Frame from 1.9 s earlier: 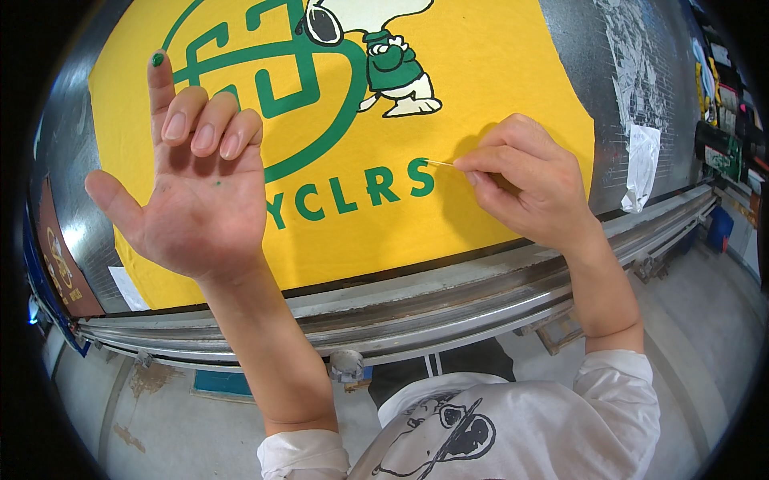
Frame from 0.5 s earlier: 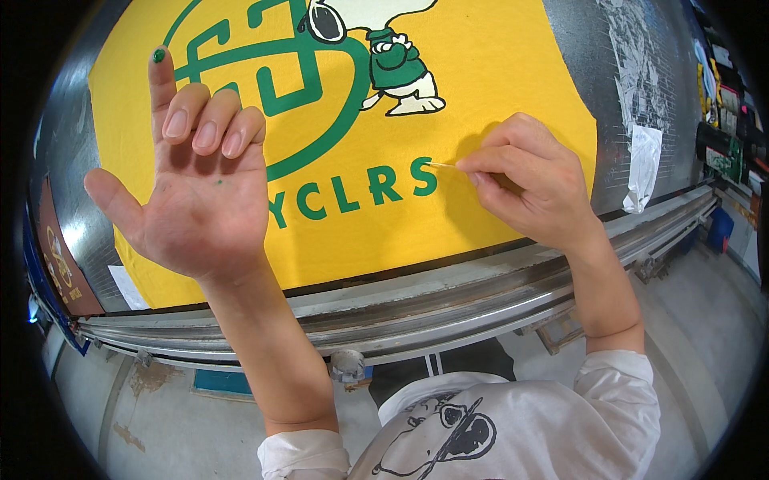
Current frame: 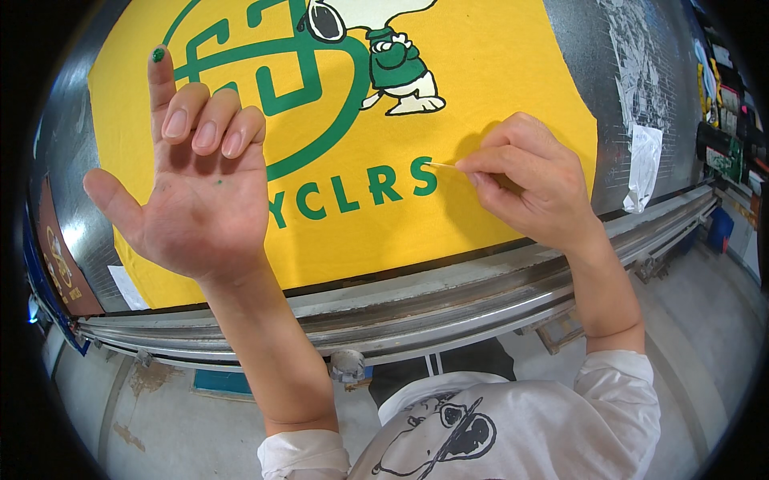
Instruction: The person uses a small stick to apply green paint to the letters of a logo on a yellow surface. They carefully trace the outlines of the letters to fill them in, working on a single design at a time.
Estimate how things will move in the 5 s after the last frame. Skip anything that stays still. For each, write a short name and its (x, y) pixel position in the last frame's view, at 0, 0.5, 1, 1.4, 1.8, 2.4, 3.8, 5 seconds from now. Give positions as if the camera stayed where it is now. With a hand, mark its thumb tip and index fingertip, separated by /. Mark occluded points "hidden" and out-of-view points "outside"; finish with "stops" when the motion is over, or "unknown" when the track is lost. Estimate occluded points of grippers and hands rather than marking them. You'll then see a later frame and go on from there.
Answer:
thin wooden stick: (445, 166) (443, 161) (443, 164) (458, 149) (450, 151) (446, 166) hidden (439, 167)
left hand: (98, 171)/(169, 52) (97, 171)/(168, 53) (96, 167)/(180, 47) (200, 62)/(379, 98) (243, 61)/(411, 140) (167, 76)/(344, 67) (126, 107)/(273, 39) (125, 108)/(274, 38)
right hand: (477, 173)/(471, 167) (477, 171)/(467, 163) (478, 173)/(468, 165) (489, 164)/(482, 154) (488, 165)/(481, 155) (480, 175)/(474, 166) unknown

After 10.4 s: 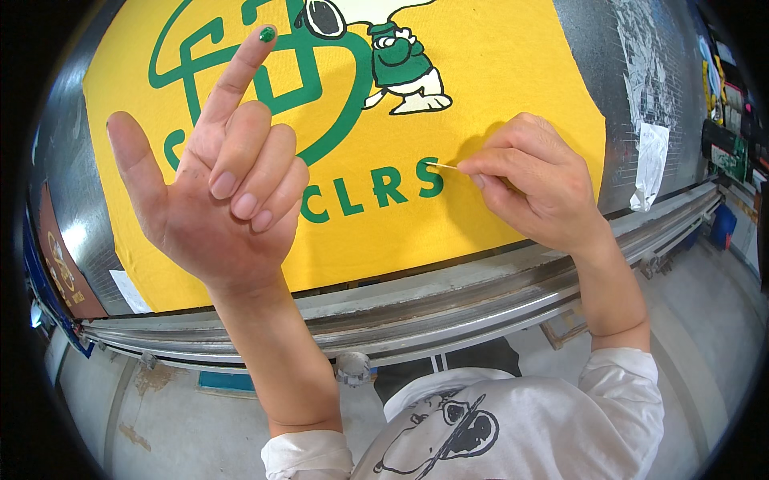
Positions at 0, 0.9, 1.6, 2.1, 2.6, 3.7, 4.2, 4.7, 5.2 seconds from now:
thin wooden stick: (446, 166) (447, 165) (447, 166) (446, 167) (446, 166) (458, 155) (459, 152) (447, 174) (447, 174)
right hand: (485, 175)/(472, 167) (483, 174)/(474, 167) (484, 174)/(473, 165) (483, 175)/(472, 167) (483, 176)/(471, 167) (500, 168)/(489, 159) (495, 168)/(489, 157) (480, 181)/(476, 176) (482, 182)/(475, 177)

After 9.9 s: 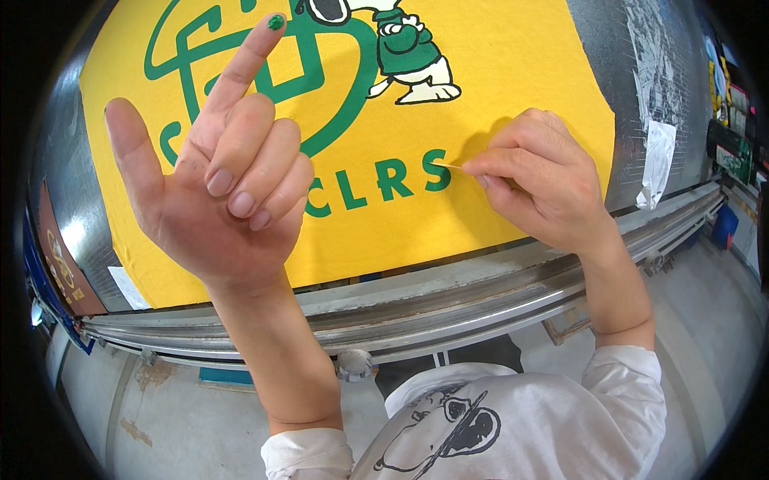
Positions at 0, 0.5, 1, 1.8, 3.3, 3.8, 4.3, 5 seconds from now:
thin wooden stick: (449, 166) (449, 165) (450, 166) (442, 260) (482, 181) (464, 161) stops
right hand: (486, 174)/(479, 169) (487, 173)/(479, 167) (486, 176)/(478, 170) (460, 232)/(464, 230) (509, 175)/(511, 165) (496, 175)/(494, 166) stops

